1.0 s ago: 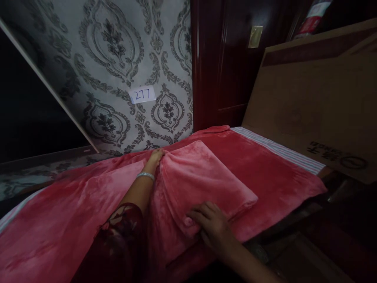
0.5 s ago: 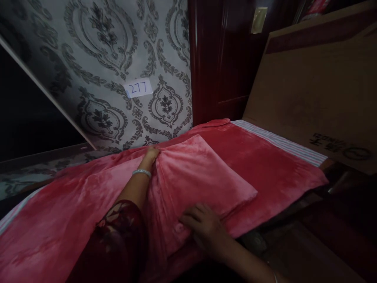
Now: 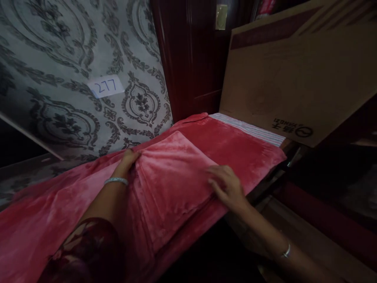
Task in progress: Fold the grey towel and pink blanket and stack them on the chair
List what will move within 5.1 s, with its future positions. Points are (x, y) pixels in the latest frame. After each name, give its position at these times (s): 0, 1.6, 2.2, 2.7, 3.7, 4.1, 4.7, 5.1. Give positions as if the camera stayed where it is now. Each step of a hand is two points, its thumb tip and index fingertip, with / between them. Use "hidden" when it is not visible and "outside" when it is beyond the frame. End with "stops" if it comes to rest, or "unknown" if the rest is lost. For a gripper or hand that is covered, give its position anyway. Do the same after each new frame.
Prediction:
pink fleece blanket: (141, 200) (156, 193) (151, 203) (148, 205) (146, 200) stops
left hand: (143, 152)/(136, 151) (163, 143)/(157, 146) (145, 157)/(141, 156) (143, 158)/(143, 156) (161, 159)/(152, 151) (161, 162)/(152, 154) (163, 159)/(153, 153) (186, 219)/(185, 193)
right hand: (209, 183)/(204, 175) (229, 180)/(225, 162) (202, 203)/(193, 186) (177, 219)/(171, 226) (169, 151)/(167, 142) (173, 145)/(174, 141) (177, 142)/(179, 138) (189, 175)/(187, 161)

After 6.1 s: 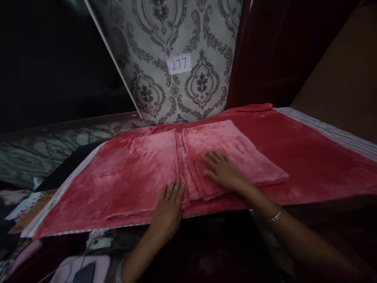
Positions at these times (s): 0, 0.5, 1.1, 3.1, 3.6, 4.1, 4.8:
pink fleece blanket: (186, 165) (186, 165) (186, 167) (218, 164) (227, 161) (218, 158) (191, 107)
left hand: (175, 206)/(185, 187) (179, 205)/(184, 191) (119, 199)/(113, 193) (227, 116)/(220, 118) unknown
right hand: (205, 171)/(201, 157) (176, 224)/(171, 191) (180, 210)/(171, 203) (258, 167)/(254, 156) (267, 168)/(269, 156) (267, 164)/(263, 156) (252, 74)/(252, 56)

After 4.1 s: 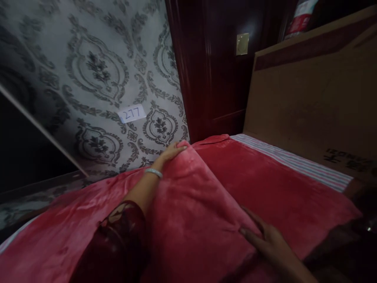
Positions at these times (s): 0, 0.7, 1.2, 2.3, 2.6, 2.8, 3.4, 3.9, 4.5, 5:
pink fleece blanket: (191, 212) (140, 165) (169, 223) (159, 237) stops
left hand: (185, 145)/(181, 145) (21, 151)/(20, 151) outside (158, 182)/(160, 176) (151, 177)/(153, 171) (133, 178)/(136, 173) (122, 183)/(125, 177) (128, 177)/(129, 169) (162, 228)/(160, 208) (168, 251)/(168, 222)
right hand: (240, 223)/(235, 204) (188, 135)/(185, 117) (237, 262)/(225, 253) (166, 178)/(169, 174) (166, 177)/(170, 171) (181, 162)/(179, 159) (201, 158)/(191, 154) (180, 159)/(174, 158) (163, 209)/(158, 195) (176, 200)/(175, 186)

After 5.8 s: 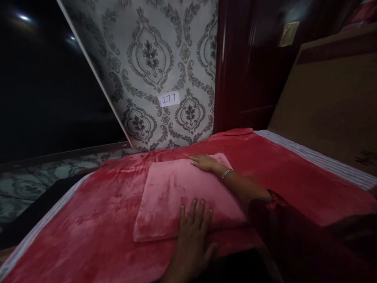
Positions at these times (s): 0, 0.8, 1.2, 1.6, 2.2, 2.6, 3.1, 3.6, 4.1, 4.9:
left hand: (207, 243)/(212, 210) (246, 250)/(245, 214) (199, 223)/(201, 205) (197, 245)/(188, 212) (198, 241)/(188, 212) (178, 241)/(174, 216) (176, 245)/(173, 216) (164, 218)/(172, 199) (194, 168)/(196, 160) (226, 168)/(229, 159)
right hand: (191, 162)/(188, 157) (210, 163)/(207, 157) (192, 173)/(187, 164) (158, 185)/(152, 177) (162, 166)/(160, 161) (157, 209)/(148, 200) (165, 172)/(162, 164) (185, 232)/(169, 214) (186, 229)/(171, 212) (214, 218)/(201, 199)

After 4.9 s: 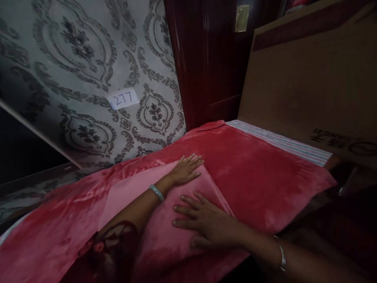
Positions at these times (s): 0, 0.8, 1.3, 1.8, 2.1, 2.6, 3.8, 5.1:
pink fleece blanket: (165, 208) (165, 208) (165, 208) (165, 208) (165, 208) (167, 212) (160, 228) (145, 229)
left hand: (201, 174)/(204, 162) (190, 153)/(191, 148) (176, 264)/(184, 229) (186, 267)/(189, 233) (142, 253)/(140, 224) (104, 259)/(100, 239) (91, 269)/(92, 242) (127, 208)/(131, 193)
right hand: (189, 250)/(173, 225) (189, 246)/(174, 223) (176, 215)/(164, 205) (187, 169)/(185, 157) (193, 222)/(184, 199) (216, 202)/(214, 179) (199, 192)/(197, 176) outside

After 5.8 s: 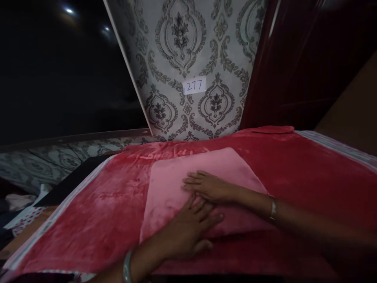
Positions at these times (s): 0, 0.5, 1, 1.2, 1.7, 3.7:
left hand: (213, 249)/(225, 218) (207, 239)/(223, 216) (240, 222)/(251, 208) (252, 223)/(263, 204) (249, 223)/(263, 208) (151, 195)/(144, 184)
right hand: (195, 193)/(183, 187) (194, 159)/(191, 153) (215, 175)/(205, 167) (216, 174)/(208, 164) (213, 153)/(209, 151) (254, 177)/(255, 164)

